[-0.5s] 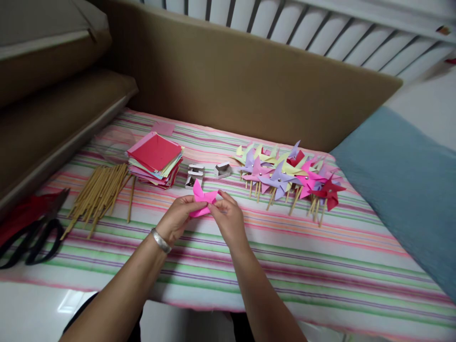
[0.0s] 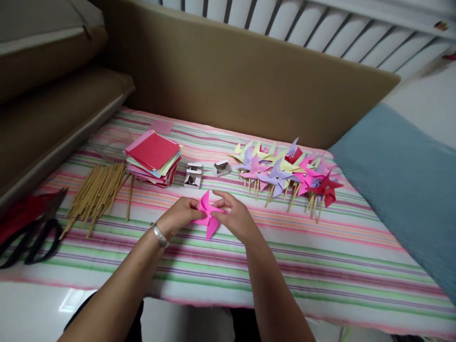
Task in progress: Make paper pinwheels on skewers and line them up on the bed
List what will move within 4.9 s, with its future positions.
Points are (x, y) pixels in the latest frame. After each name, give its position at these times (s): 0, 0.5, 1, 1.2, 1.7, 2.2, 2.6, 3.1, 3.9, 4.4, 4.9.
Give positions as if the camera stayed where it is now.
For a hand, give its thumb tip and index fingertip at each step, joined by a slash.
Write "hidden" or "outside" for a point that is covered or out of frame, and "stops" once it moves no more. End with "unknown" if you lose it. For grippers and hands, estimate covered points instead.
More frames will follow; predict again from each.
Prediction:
bright pink paper pinwheel: (209, 213) (213, 208) (209, 202) (197, 196) (188, 195) (190, 195) (188, 194) (194, 196) (202, 201) stops
left hand: (210, 215)/(208, 215) (213, 206)/(209, 194) (211, 202)/(210, 201) (200, 196)/(197, 196) (191, 193)/(189, 192) (190, 194)/(189, 192) (190, 193)/(189, 190) (194, 197)/(193, 195) (204, 204)/(203, 202) (206, 204)/(205, 202) (203, 200)/(202, 200)
right hand: (215, 211)/(213, 191) (216, 209)/(216, 191) (212, 201)/(216, 189) (211, 202)/(216, 188) (204, 213)/(195, 205) (204, 210)/(198, 203) (207, 208)/(198, 202) (204, 209)/(199, 208) (208, 205)/(206, 208) (209, 205)/(207, 208) (218, 198)/(223, 191)

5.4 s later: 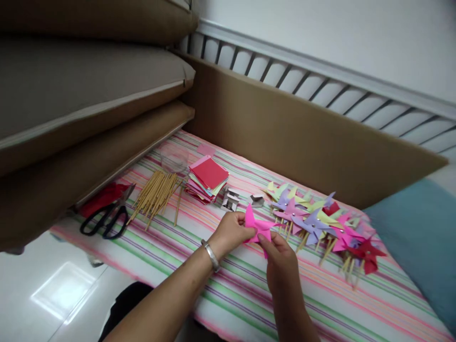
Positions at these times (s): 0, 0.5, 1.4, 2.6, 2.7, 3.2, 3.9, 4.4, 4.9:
bright pink paper pinwheel: (257, 228) (188, 174) (201, 177) (228, 197) (228, 196) (231, 199) (242, 213) (258, 224) (257, 226)
small metal pin: hidden hidden hidden hidden hidden (263, 246) (265, 237) (262, 229) (260, 230)
left hand: (258, 232)/(258, 231) (189, 176)/(183, 173) (202, 181)/(196, 181) (231, 200)/(225, 196) (230, 200)/(225, 196) (233, 202)/(228, 198) (245, 216)/(240, 215) (263, 226)/(260, 224) (263, 228)/(262, 226)
right hand: (258, 234)/(258, 231) (236, 207)/(232, 207) (238, 207)/(235, 208) (261, 248)/(255, 247) (261, 247)/(255, 247) (269, 246)/(263, 244) (270, 238)/(265, 237) (266, 232)/(263, 233) (263, 231)/(260, 232)

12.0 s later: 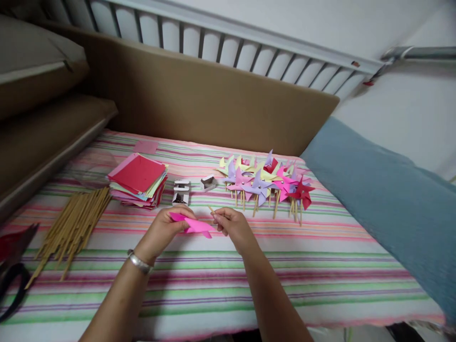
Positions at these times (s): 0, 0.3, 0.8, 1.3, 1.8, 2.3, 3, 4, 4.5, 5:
bright pink paper pinwheel: (192, 225) (207, 231) (201, 229) (200, 229) (200, 228) (195, 217) (252, 195) (295, 186) (302, 189) (298, 188)
wooden skewer: (222, 226) (216, 227) (211, 225) (211, 226) hidden hidden (249, 222) (291, 212) (297, 211) (296, 213)
left hand: (194, 222)/(196, 221) (202, 225)/(206, 224) (198, 223)/(200, 222) (197, 221)/(197, 223) (197, 220)/(191, 224) (192, 214)/(186, 210) (201, 214)/(191, 198) (198, 217)/(192, 205) stops
right hand: (213, 215)/(211, 218) (209, 219)/(203, 218) (207, 219)/(201, 220) (206, 219)/(200, 219) (207, 222)/(199, 219) (209, 223)/(198, 218) (248, 233)/(245, 236) (287, 217)/(285, 220) (298, 218)/(297, 218) (301, 222)/(298, 222)

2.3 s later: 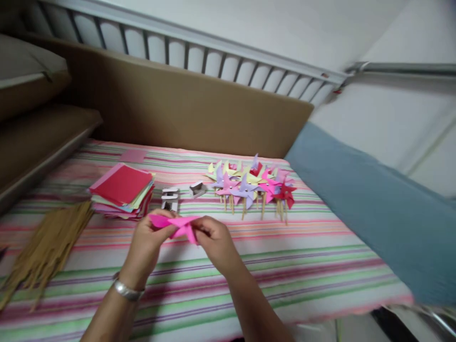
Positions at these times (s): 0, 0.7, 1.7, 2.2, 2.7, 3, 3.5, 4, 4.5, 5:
bright pink paper pinwheel: (180, 226) (236, 199) (277, 187) (283, 190) (280, 189) (286, 194) stops
wooden skewer: hidden (236, 225) (275, 212) (281, 211) (280, 213) (285, 215) stops
red paper square: (123, 184) (123, 184) (123, 184) (123, 184) (123, 184) (123, 184) (123, 184) (119, 186) (133, 182) (179, 217)
left hand: (178, 223)/(172, 219) (187, 222)/(178, 206) (185, 225)/(180, 213) (186, 226)/(180, 214) (187, 227)/(182, 216) (176, 221)/(174, 213) (24, 216)/(22, 213) (39, 212)/(38, 210) (94, 201)/(117, 205) (171, 216)/(174, 213)
right hand: (196, 230)/(184, 226) (237, 237)/(233, 240) (273, 218)/(271, 221) (283, 218)/(283, 217) (286, 222)/(283, 222) (292, 224)/(290, 223) (145, 196)/(133, 194) (133, 193)/(130, 196) (158, 183)/(150, 182) (203, 230)/(197, 223)

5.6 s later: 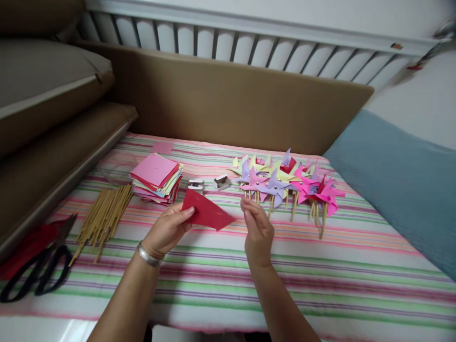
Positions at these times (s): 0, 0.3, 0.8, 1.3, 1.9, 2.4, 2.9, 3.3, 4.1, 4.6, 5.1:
red paper square: (206, 212) (195, 202) (203, 203) (208, 200) (207, 204) (206, 203) (209, 206) (211, 209) (215, 222) (218, 215) (202, 208)
left hand: (196, 208)/(203, 203) (189, 201)/(192, 198) (197, 204)/(200, 200) (202, 205)/(211, 199) (201, 205)/(203, 201) (205, 207)/(204, 205) (210, 211)/(207, 205) (212, 211)/(212, 207) (217, 224)/(212, 211) (218, 217)/(218, 215) (201, 208)/(198, 209)
right hand: (246, 213)/(241, 207) (226, 221)/(221, 213) (219, 218)/(212, 216) (216, 220)/(208, 216) (211, 225)/(202, 226) (212, 217)/(210, 219) (213, 216)/(213, 218) (217, 213)/(216, 216) (218, 221)/(221, 200) (219, 213)/(228, 196) (221, 216)/(222, 202)

